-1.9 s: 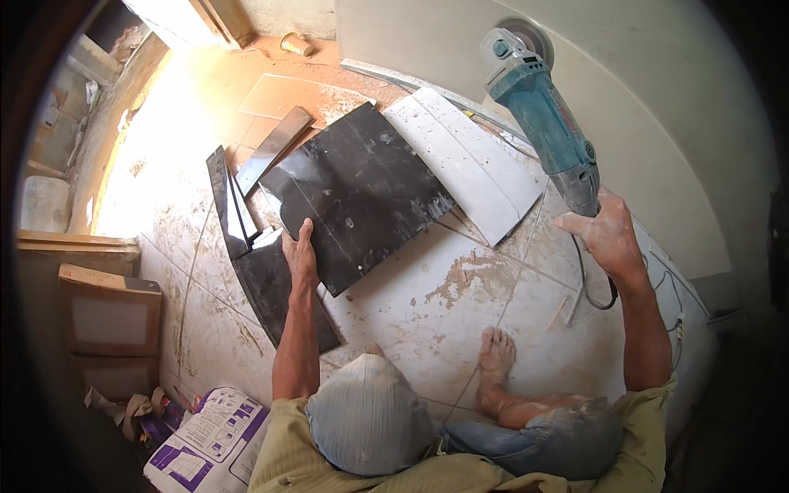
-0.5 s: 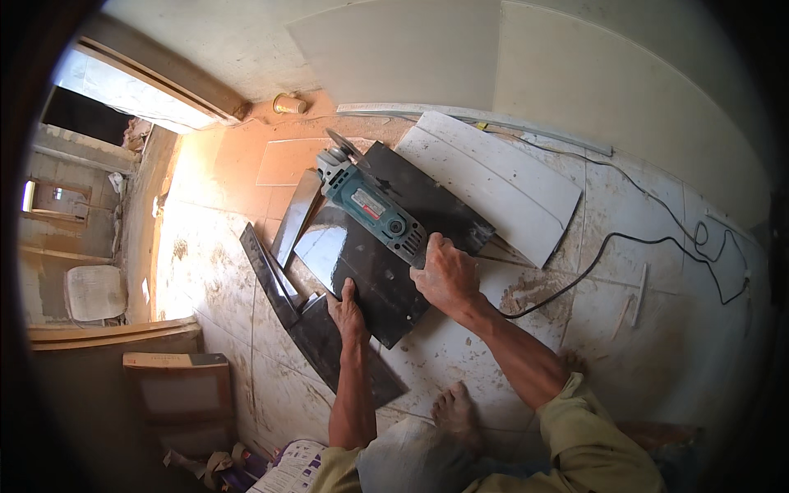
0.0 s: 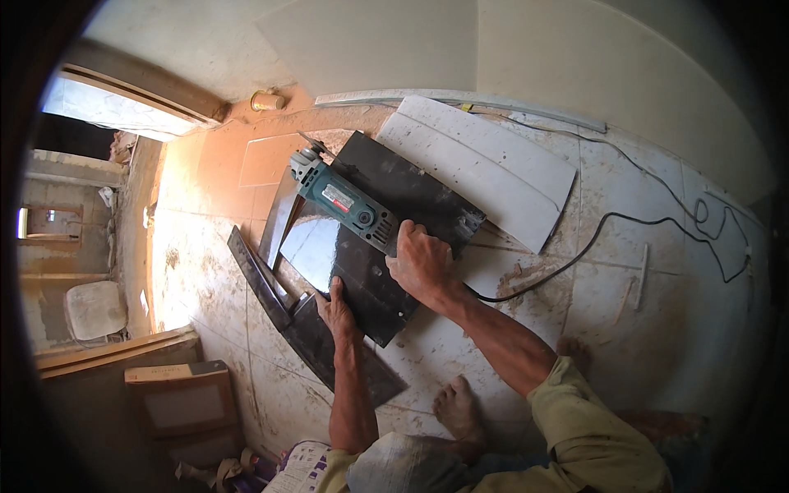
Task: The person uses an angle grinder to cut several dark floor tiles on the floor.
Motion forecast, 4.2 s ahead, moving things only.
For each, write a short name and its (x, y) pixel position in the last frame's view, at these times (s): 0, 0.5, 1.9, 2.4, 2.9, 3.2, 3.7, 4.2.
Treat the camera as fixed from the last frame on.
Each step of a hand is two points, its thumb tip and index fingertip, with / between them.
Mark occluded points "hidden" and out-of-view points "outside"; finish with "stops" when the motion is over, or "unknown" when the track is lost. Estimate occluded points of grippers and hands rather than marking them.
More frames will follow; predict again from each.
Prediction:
right hand: (392, 256)/(410, 238) (392, 251)/(409, 233) (393, 250)/(408, 229) (397, 246)/(408, 229) (397, 246)/(409, 231) (400, 248)/(412, 234) (402, 255)/(416, 239) (409, 257)/(420, 243)

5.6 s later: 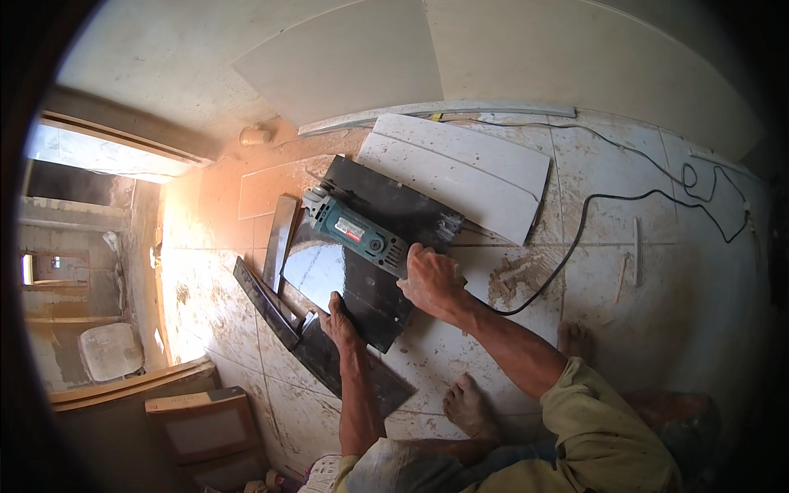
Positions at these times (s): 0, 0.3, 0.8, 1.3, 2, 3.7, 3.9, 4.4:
teal angle grinder: hidden (361, 233) (367, 235) (371, 240) (375, 244) (392, 258) (393, 260) (396, 264)
left hand: (335, 293)/(315, 298) (334, 294)/(314, 296) (339, 290)/(321, 293) (333, 293)/(318, 295) (331, 292)/(324, 294) (325, 291)/(329, 289) (327, 291)/(322, 290) (325, 291)/(321, 291)

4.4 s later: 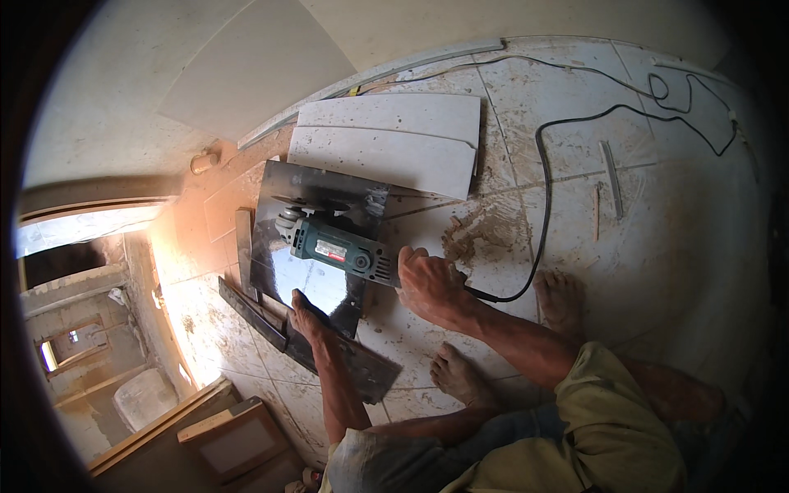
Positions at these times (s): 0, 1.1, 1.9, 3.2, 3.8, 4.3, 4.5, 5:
teal angle grinder: (341, 250) (350, 252) (351, 252) (369, 248) (356, 244) stops
left hand: (296, 290)/(297, 289) (294, 289)/(298, 287) (299, 289)/(293, 292) (317, 297)/(322, 301) stops
right hand: (408, 283)/(415, 267) (419, 282)/(424, 270) (427, 288)/(435, 266) (441, 280)/(448, 256) (426, 276)/(430, 254) stops

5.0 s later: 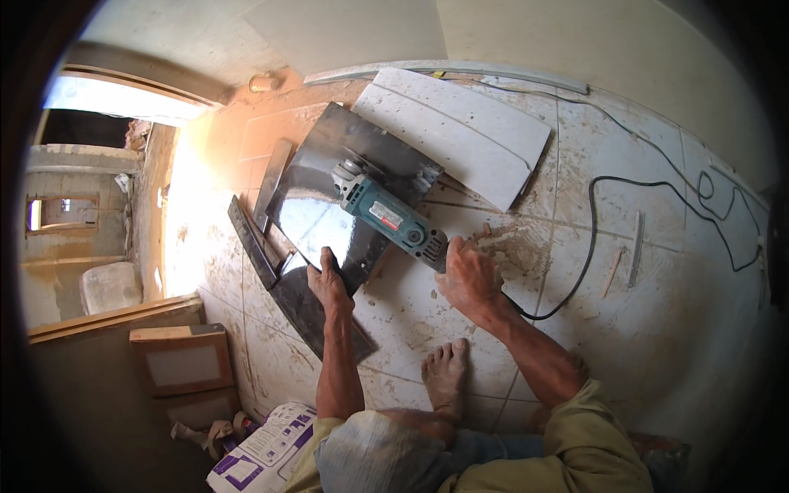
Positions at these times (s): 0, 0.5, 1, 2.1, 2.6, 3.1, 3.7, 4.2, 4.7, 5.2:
teal angle grinder: (392, 216) (394, 215) (394, 219) (401, 225) (402, 230) (405, 233) (409, 237) (412, 239) (418, 243) (420, 247)
right hand: (443, 271)/(457, 252) (446, 272)/(459, 254) (444, 276)/(460, 256) (453, 282)/(468, 261) (454, 284)/(470, 267) (459, 287)/(471, 270) (467, 289)/(477, 275) (469, 299)/(479, 279) (475, 298)/(484, 284) (477, 301)/(487, 287)

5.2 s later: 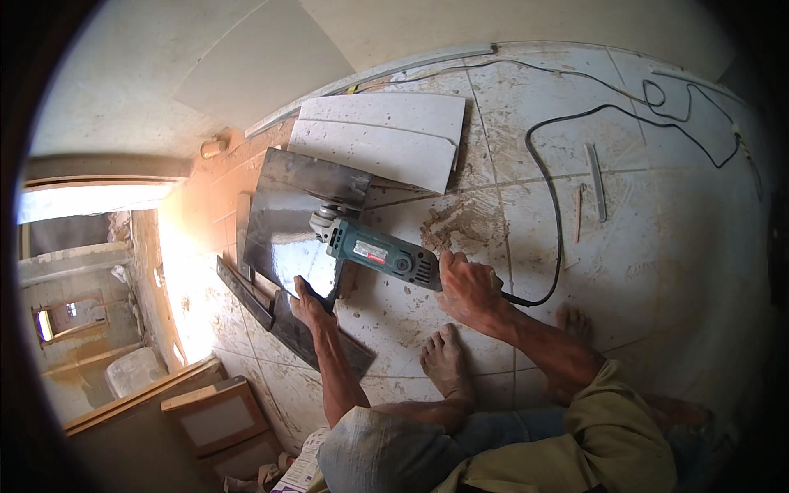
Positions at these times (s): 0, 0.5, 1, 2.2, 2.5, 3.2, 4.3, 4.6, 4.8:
teal angle grinder: (377, 250) (383, 251) (387, 254) (387, 183) (354, 163) (286, 208) (273, 201) stops
right hand: (448, 285)/(452, 268) (452, 287)/(457, 270) (458, 289)/(462, 271) (454, 249)/(468, 225) (415, 221)/(430, 202) (341, 238)/(349, 215) (320, 226)/(327, 209) stops

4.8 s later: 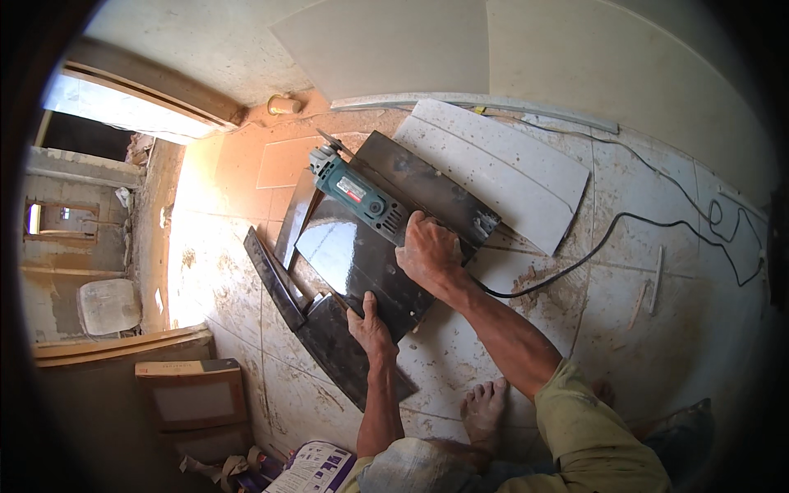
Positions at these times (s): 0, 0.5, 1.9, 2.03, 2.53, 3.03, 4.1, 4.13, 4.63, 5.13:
teal angle grinder: (360, 196) (361, 197) (365, 200) (365, 201) (377, 201) (476, 184) (551, 186) (549, 186) (538, 187) (534, 186)
large glossy dark tile: (392, 234) (393, 235) (391, 234) (391, 236) (370, 258) (386, 255) (381, 290) (375, 294) (398, 247) (404, 229)
left hand: (368, 293)/(366, 294) (368, 293)/(366, 294) (367, 292)/(367, 295) (365, 292)/(365, 296) (366, 292)/(365, 294) (384, 310)/(389, 317) (326, 306)/(328, 325) (326, 313)/(332, 332) (367, 302)/(385, 299) (389, 277)/(391, 318)
right hand: (410, 243)/(422, 225) (407, 244)/(422, 223) (409, 249)/(424, 227) (410, 249)/(426, 229) (412, 260)/(434, 239) (495, 263)/(523, 248) (553, 270)/(572, 260) (552, 269)/(572, 260) (544, 273)/(563, 262) (544, 272)/(564, 257)

